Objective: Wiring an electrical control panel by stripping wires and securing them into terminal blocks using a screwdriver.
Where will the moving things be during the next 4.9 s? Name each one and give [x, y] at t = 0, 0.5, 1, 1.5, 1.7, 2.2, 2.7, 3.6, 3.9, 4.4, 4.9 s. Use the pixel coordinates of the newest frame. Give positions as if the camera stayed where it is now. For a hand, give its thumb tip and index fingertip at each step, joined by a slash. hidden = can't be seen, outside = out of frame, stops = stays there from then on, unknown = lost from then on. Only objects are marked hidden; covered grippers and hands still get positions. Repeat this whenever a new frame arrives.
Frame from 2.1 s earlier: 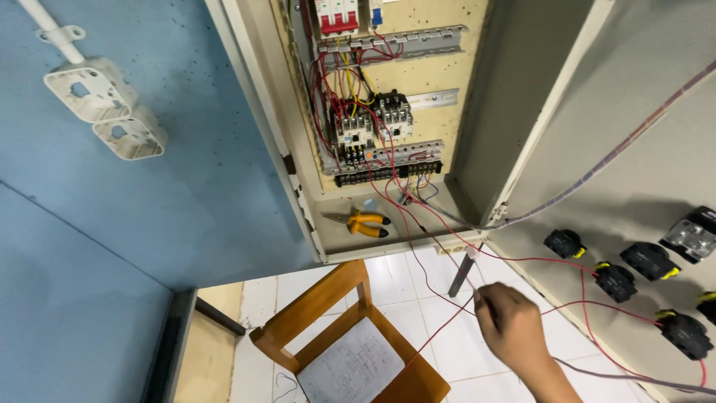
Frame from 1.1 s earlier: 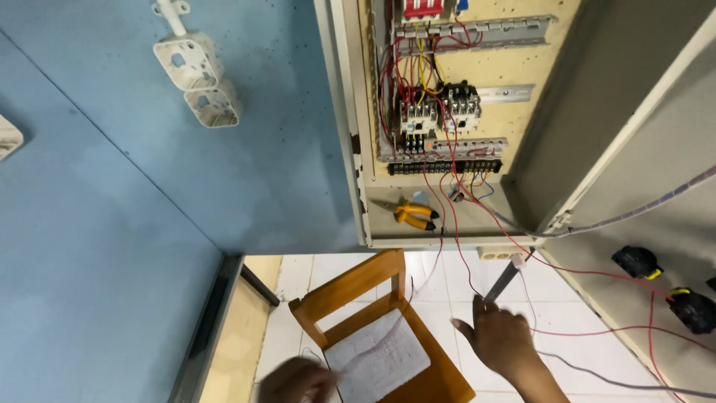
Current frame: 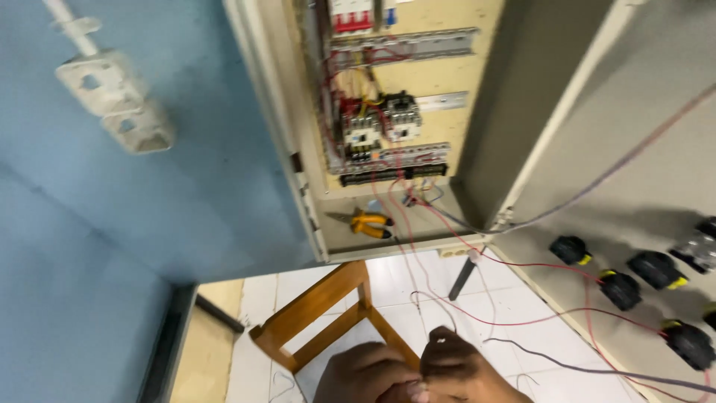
thin spliced red and black wire: [415, 294] [433, 293] [410, 295] [405, 294] [409, 292] [406, 292] [400, 293] [404, 298] [403, 297] [377, 307] [394, 308]
left hand: [426, 378]/[418, 384] [424, 371]/[415, 385] [418, 359]/[425, 356] [379, 329]/[386, 349] [384, 345]/[380, 307] [417, 346]/[416, 352] [407, 344]/[408, 345] [409, 373]/[399, 377] [415, 352]/[419, 343] [429, 367]/[429, 368] [426, 374]/[417, 372]
right hand: [417, 393]/[447, 392] [430, 381]/[445, 394] [432, 369]/[434, 381] [424, 361]/[418, 372] [424, 361]/[419, 374] [422, 365]/[408, 364] [421, 357]/[420, 373] [418, 362]/[415, 376] [422, 360]/[422, 380] [446, 383]/[436, 372] [416, 380]/[429, 399]

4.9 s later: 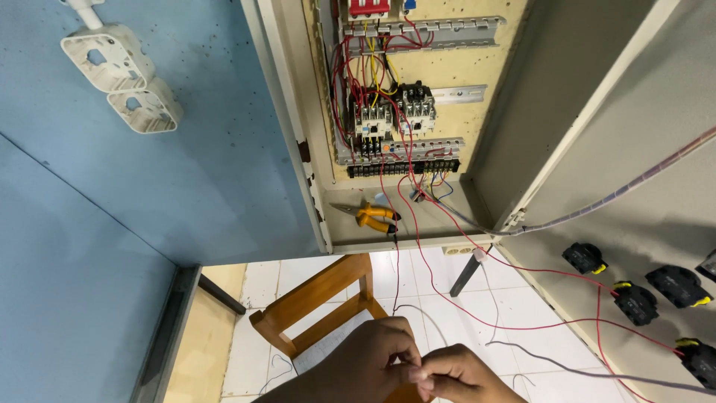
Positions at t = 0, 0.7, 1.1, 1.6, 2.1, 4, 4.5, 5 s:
thin spliced red and black wire: [396, 306] [406, 305] [405, 303] [402, 300] [400, 301] [422, 305] [439, 304] [460, 297]
left hand: [424, 376]/[415, 373] [433, 368]/[422, 373] [430, 364]/[423, 368] [429, 352]/[424, 361] [442, 373]/[445, 352] [469, 402]/[473, 386] outside/[522, 386] [572, 340]/[573, 340]
right hand: [414, 381]/[426, 400] [427, 368]/[429, 382] [429, 362]/[433, 382] [431, 357]/[440, 378] [458, 384]/[455, 366] unknown

